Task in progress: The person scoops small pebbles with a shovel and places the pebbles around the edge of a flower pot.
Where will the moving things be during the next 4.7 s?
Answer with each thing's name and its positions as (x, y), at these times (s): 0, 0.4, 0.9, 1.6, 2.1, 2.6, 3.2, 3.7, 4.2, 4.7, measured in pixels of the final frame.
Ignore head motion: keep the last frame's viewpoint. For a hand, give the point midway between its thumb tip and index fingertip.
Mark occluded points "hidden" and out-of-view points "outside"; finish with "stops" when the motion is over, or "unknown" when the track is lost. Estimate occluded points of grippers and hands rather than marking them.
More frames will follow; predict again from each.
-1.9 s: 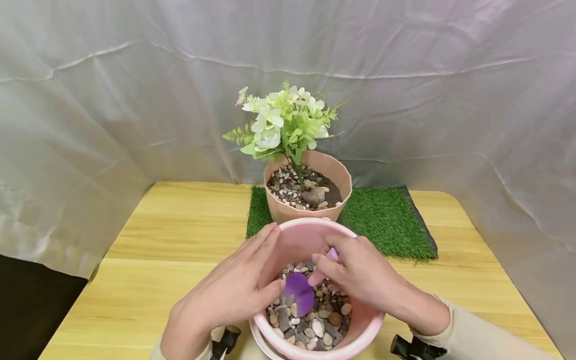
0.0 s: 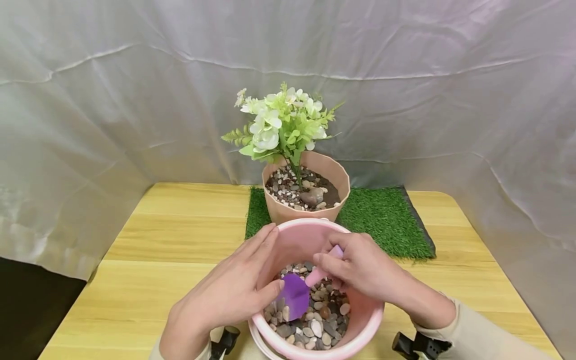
purple shovel with pink handle: (306, 286) (307, 285) (312, 283) (331, 277) (352, 256) (381, 188) (377, 171) (376, 171) (375, 182) (349, 233)
scoopful of small pebbles: hidden hidden (283, 313) (292, 304) (308, 275) (335, 190) (341, 178) (330, 199) hidden hidden
right hand: (318, 263) (319, 260) (327, 254) (357, 248) (383, 230) (420, 173) (402, 159) (402, 159) (413, 169) (381, 221)

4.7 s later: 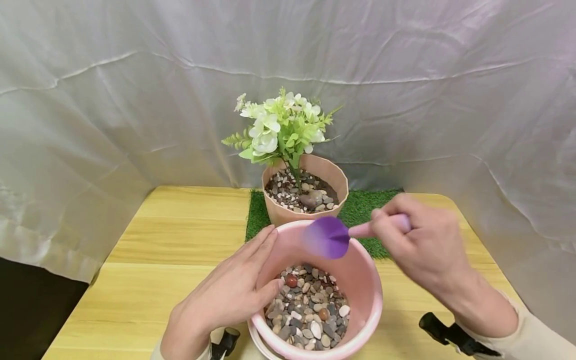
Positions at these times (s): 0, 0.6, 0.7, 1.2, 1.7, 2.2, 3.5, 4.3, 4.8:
purple shovel with pink handle: (346, 234) (323, 259) (322, 260) (334, 280) (339, 287) (330, 288) (310, 287) (305, 288) (303, 290)
right hand: (376, 222) (337, 263) (336, 265) (340, 271) (344, 266) (331, 262) (315, 256) (310, 262) (313, 264)

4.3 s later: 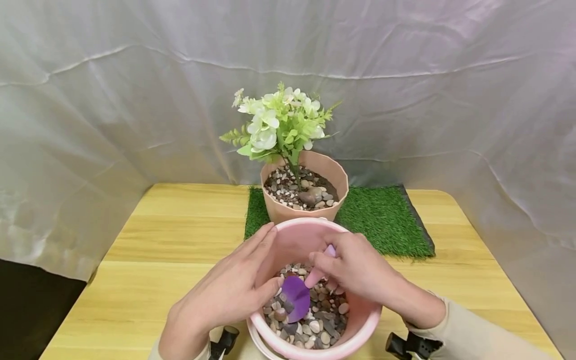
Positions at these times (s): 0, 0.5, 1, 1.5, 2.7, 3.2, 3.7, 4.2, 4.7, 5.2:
purple shovel with pink handle: (305, 287) (303, 288) (305, 288) (311, 285) (333, 268) (348, 250) (353, 248) (353, 249) (354, 248) (358, 246)
scoopful of small pebbles: hidden (279, 305) (281, 308) (283, 306) (292, 285) (304, 260) (309, 258) (308, 258) (308, 257) (313, 250)
right hand: (310, 260) (313, 262) (314, 253) (327, 255) (361, 243) (377, 227) (382, 227) (384, 228) (383, 227) (391, 224)

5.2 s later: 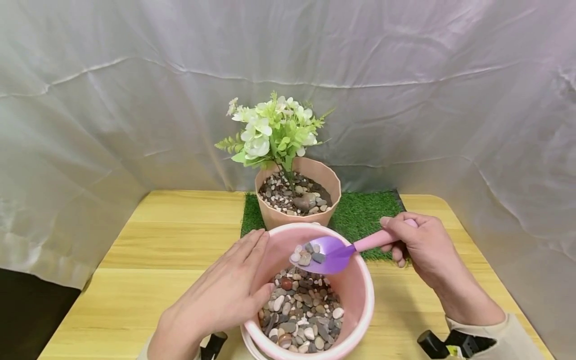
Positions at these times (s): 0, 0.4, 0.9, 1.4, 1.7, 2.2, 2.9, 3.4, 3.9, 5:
purple shovel with pink handle: (350, 249) (363, 221) (369, 180) (364, 172) (361, 170) (362, 170) (359, 184) (338, 244) (325, 266) (321, 275)
scoopful of small pebbles: (306, 254) (316, 219) (330, 177) (331, 175) (315, 187) (315, 187) hidden hidden hidden hidden
right hand: (381, 228) (397, 201) (404, 165) (388, 163) (382, 156) (383, 157) (389, 169) (360, 228) (334, 254) (327, 255)

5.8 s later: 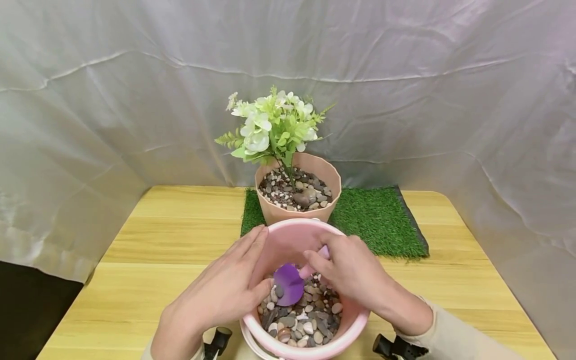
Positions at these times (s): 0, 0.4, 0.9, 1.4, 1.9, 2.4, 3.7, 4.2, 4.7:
purple shovel with pink handle: (298, 277) (298, 277) (297, 280) (295, 284) (298, 287) (304, 283) (308, 268) (310, 254) (319, 252)
scoopful of small pebbles: hidden hidden hidden hidden (271, 310) (271, 311) (270, 287) (267, 265) (275, 261)
right hand: (308, 253) (307, 259) (306, 260) (309, 264) (309, 263) (318, 257) (332, 244) (337, 234) (348, 232)

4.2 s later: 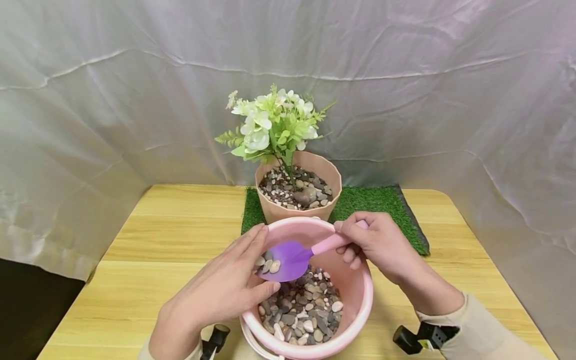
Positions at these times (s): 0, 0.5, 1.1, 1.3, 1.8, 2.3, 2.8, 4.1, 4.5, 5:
purple shovel with pink handle: (310, 253) (319, 251) (343, 243) (346, 241) (362, 217) (372, 176) (371, 172) (369, 174) (362, 186) (325, 255)
scoopful of small pebbles: (267, 264) (275, 260) (295, 250) (297, 249) (310, 217) (330, 175) (336, 176) (321, 192) hidden hidden
right hand: (338, 233) (348, 231) (372, 219) (377, 218) (397, 194) (408, 159) (402, 159) (395, 159) (399, 174) (341, 236)

